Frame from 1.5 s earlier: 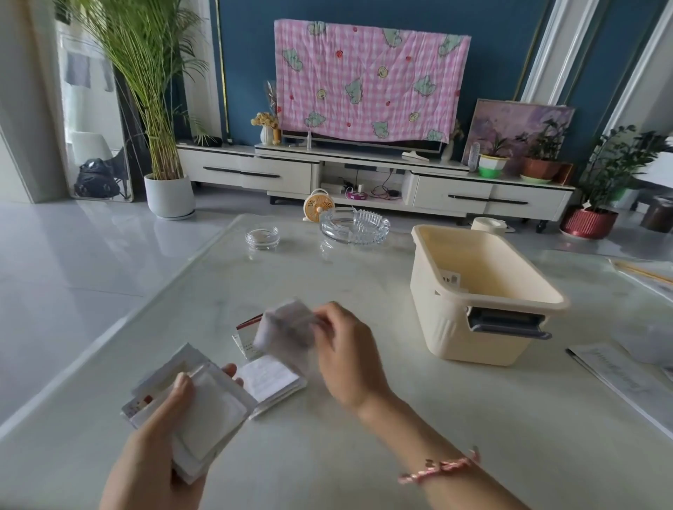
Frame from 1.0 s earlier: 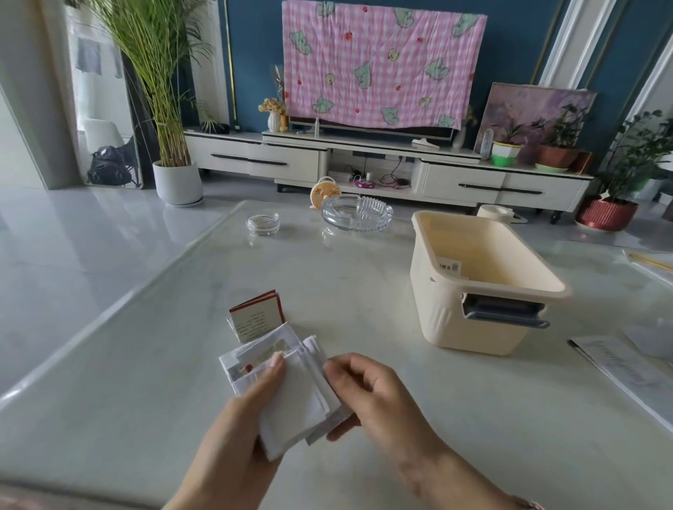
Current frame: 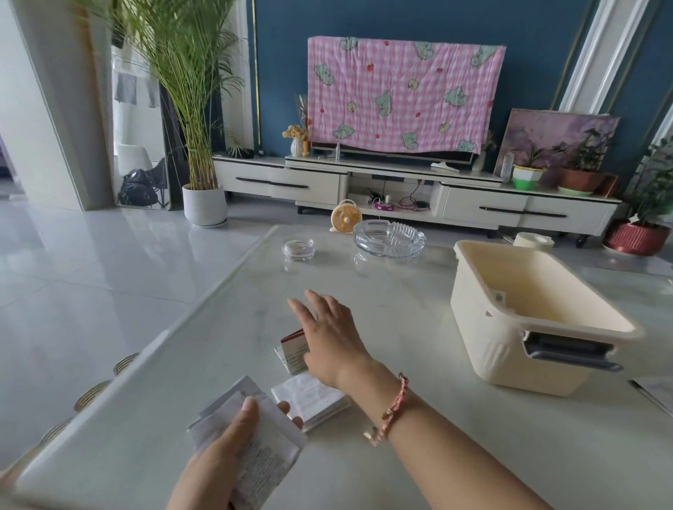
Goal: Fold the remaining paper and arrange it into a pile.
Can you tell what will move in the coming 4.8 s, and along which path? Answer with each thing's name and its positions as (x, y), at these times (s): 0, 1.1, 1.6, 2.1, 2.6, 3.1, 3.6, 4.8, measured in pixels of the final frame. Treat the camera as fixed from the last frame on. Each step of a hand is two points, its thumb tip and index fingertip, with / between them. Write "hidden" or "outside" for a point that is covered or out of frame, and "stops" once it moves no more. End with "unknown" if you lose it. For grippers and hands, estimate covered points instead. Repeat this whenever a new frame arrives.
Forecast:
stack of folded paper leaflets: (250, 442) (314, 456) (258, 456) (292, 464) (361, 436) (475, 433) (521, 448) (589, 496)
cream leaflet with red border: (293, 351) (327, 425) (257, 448) (292, 453) (352, 427) (455, 439) (503, 454) hidden
thick folded white paper: (311, 397) (311, 397) (311, 397) (355, 417) hidden hidden hidden hidden
left hand: (289, 370)/(286, 404) (286, 388)/(351, 404) (271, 407)/(289, 411) (296, 423)/(306, 408) (367, 405)/(377, 406) (413, 362)/(432, 366) (499, 392)/(504, 433) (564, 432)/(568, 473)
right hand: (309, 342)/(293, 296) (339, 434)/(339, 426) (354, 411)/(355, 384) (372, 403)/(373, 412) (405, 415)/(354, 440) (478, 454)/(479, 424) (505, 476)/(517, 432) (606, 421)/(596, 476)

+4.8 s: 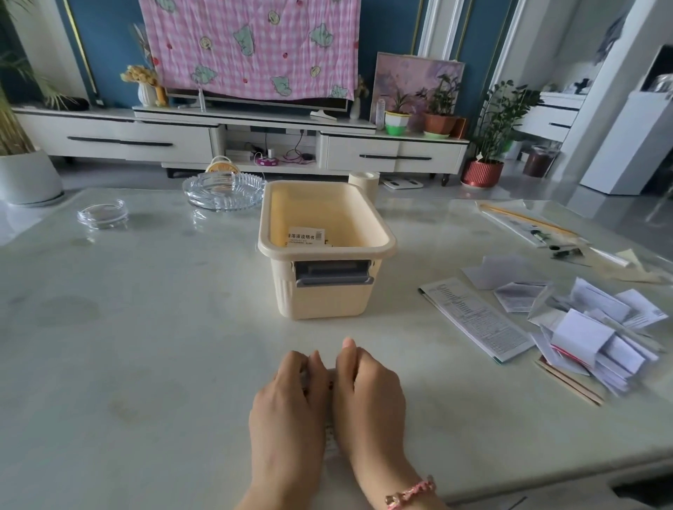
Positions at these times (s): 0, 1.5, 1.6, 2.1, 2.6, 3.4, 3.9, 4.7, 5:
stack of folded paper leaflets: (328, 400) (352, 386) (352, 377) (353, 361) (351, 358) (318, 347) (426, 265) (311, 352) (307, 344)
cream leaflet with red border: hidden hidden hidden hidden (352, 374) (318, 349) (438, 257) (308, 349) hidden
beige plastic storage bin: (324, 247) (324, 247) (324, 247) (324, 247) (324, 247) (324, 247) (324, 250) (330, 347) (325, 343)
left hand: (314, 350)/(313, 385) (346, 335)/(347, 383) (350, 334)/(346, 373) (340, 312)/(342, 365) (329, 307)/(320, 359) (276, 278)/(276, 334) (327, 253)/(314, 261) (276, 302)/(286, 303) (386, 417)/(346, 402)
right hand: (348, 329)/(341, 380) (395, 329)/(381, 369) (388, 322)/(379, 366) (404, 315)/(384, 354) (398, 308)/(362, 341) (322, 339)/(332, 314) (449, 260)/(455, 246) (327, 339)/(327, 341) (320, 332)/(325, 323)

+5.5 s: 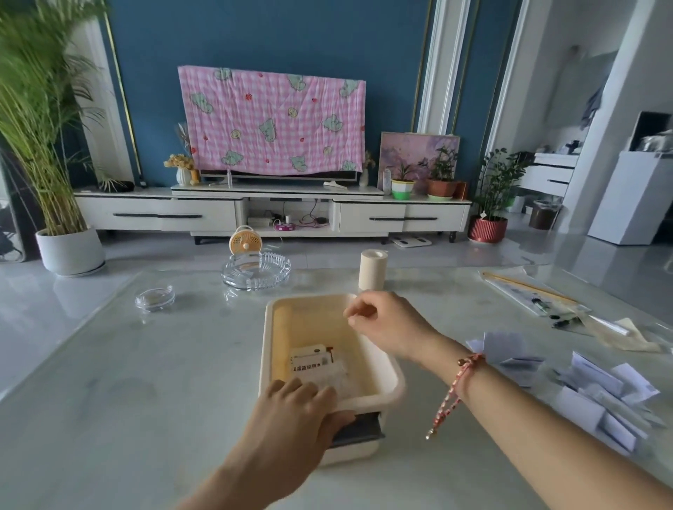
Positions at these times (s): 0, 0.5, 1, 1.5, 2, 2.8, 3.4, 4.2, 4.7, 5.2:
beige plastic storage bin: (328, 376) (297, 334) (294, 342) stops
bundle of folded white papers: (498, 345) (498, 345) (498, 345) (467, 327) (421, 440) (404, 439) (417, 464) (415, 459) (399, 447) (416, 458)
folded printed white paper: (522, 369) (522, 369) (522, 369) (522, 369) (522, 369) (463, 364) (418, 456) (411, 452) hidden hidden
folded white paper with red stripe: (578, 409) (578, 409) (578, 409) (578, 409) (578, 409) (578, 409) (578, 409) (491, 405) (404, 451) (419, 463)
folded white leaflet: hidden hidden hidden hidden hidden hidden (609, 428) (609, 428) (609, 428) (601, 414)
left hand: (351, 397)/(324, 420) (325, 380)/(337, 352) (381, 456)/(392, 442) (404, 446)/(403, 419) (408, 438)/(428, 440) (392, 433)/(404, 430) (441, 436)/(430, 440) (407, 444)/(422, 443) (402, 435)/(420, 441) (409, 438)/(427, 450)
right hand: (350, 315)/(343, 318) (450, 417)/(451, 394) (510, 374)/(505, 353) (478, 325)/(463, 321) (422, 418)/(406, 405) (486, 349)/(477, 350) (440, 446)/(419, 447) (495, 412)/(495, 407) (410, 444)/(413, 470) (614, 428)/(621, 412)

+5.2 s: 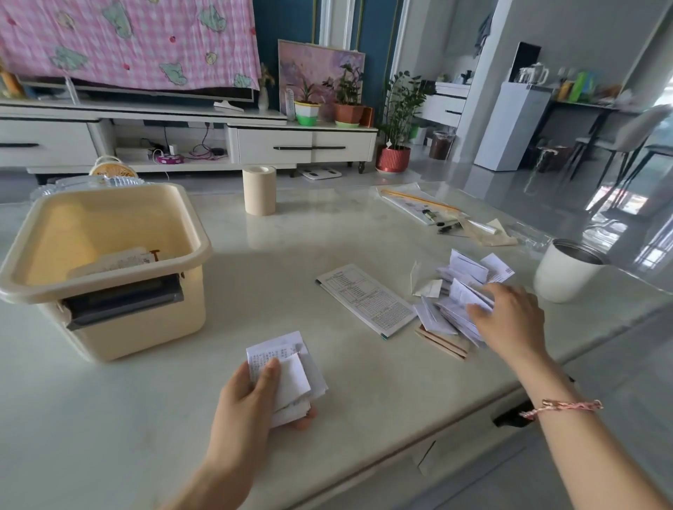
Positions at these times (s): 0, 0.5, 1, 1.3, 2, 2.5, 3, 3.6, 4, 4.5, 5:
bundle of folded white papers: (285, 376) (285, 371) (246, 376) (271, 372) (282, 387) (288, 379) (290, 377) (263, 387) (281, 387) (283, 392) (268, 379)
folded white paper with red stripe: (288, 381) (282, 376) (248, 378) (256, 382) (276, 391) (289, 398) (293, 396) hidden hidden hidden hidden
folded white leaflet: (470, 298) (416, 285) (254, 400) hidden hidden hidden hidden hidden hidden hidden hidden
creased printed white paper: hidden hidden (480, 313) (480, 313) (480, 313) (476, 309) (389, 329) (275, 401) (324, 348) (294, 346) (275, 371)
left hand: (277, 357)/(298, 366) (278, 354)/(302, 351) (235, 354)/(261, 348) (262, 382)/(253, 342) (267, 380)/(290, 358) (282, 369)/(298, 364) (283, 368)/(295, 362) (273, 387)/(286, 363) (299, 379)/(281, 364) (299, 386)/(271, 396) (275, 368)/(257, 366)
right hand: (479, 309)/(486, 294) (435, 301)/(424, 280) (271, 367)/(275, 390) (275, 380)/(271, 368) (274, 387)/(280, 378) (470, 324)/(478, 287) (423, 304)/(417, 300) (258, 396)/(292, 348) (334, 337)/(324, 328) (307, 338)/(301, 343) (294, 360)/(291, 366)

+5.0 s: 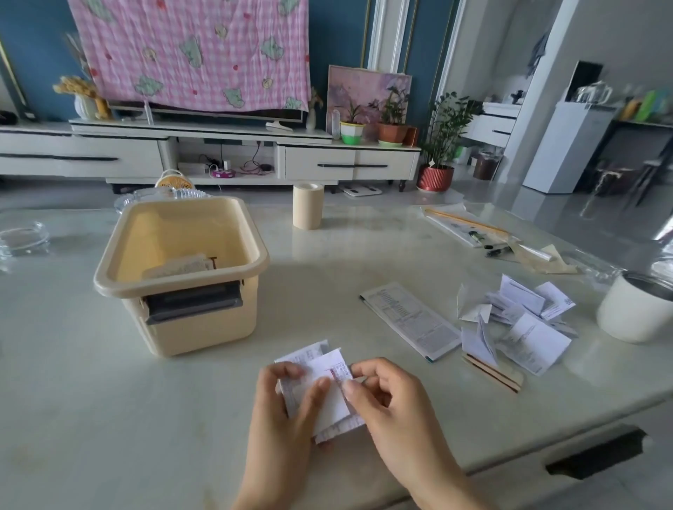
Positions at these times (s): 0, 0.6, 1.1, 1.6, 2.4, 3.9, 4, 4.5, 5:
bundle of folded white papers: (316, 391) (312, 393) (323, 398) (321, 392) (316, 413) (314, 397) (317, 398) (320, 398) (335, 387)
creased printed white paper: (332, 384) (316, 380) hidden hidden hidden hidden hidden hidden hidden
creased printed white paper: (534, 343) (534, 343) (540, 335) (514, 306) (328, 371) (334, 385) (339, 384) (329, 390) (346, 376)
left hand: (322, 381)/(305, 377) (319, 379)/(318, 377) (326, 383)/(324, 383) (322, 376)/(327, 370) (315, 389)/(320, 376) (309, 374)/(315, 384) (311, 374)/(314, 377) (323, 381)/(308, 355) (331, 380)/(334, 372)
right hand: (342, 376)/(338, 381) (361, 378)/(349, 377) (526, 343)/(558, 335) (521, 320)/(524, 308) (332, 370)/(328, 372) (342, 386)/(330, 382) (346, 389)/(350, 376) (331, 389)/(339, 358) (335, 387)/(338, 380)

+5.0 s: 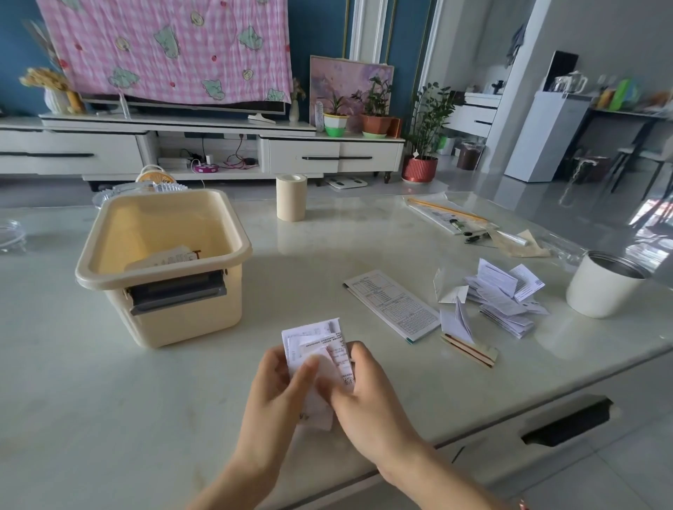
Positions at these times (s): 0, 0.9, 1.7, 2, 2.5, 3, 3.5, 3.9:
bundle of folded white papers: (318, 366) (318, 356) (307, 358) (302, 379) (298, 378) (292, 379) (284, 376) (271, 385)
thick folded printed leaflet: (455, 321) (455, 321) (455, 321) (455, 321) (452, 322) (393, 317) (324, 349) (293, 363)
left hand: (314, 359)/(317, 352) (300, 346)/(316, 347) (310, 369)/(313, 349) (323, 366)/(342, 377) (310, 355)/(322, 347) (314, 360)/(321, 346) (303, 351)/(312, 343) (295, 371)/(309, 358)
right hand: (318, 366)/(320, 360) (322, 357)/(316, 347) (312, 368)/(308, 356) (302, 374)/(301, 378) (437, 330)/(453, 325) (413, 334)/(386, 318) (316, 318)/(331, 355) (304, 375)/(293, 360)

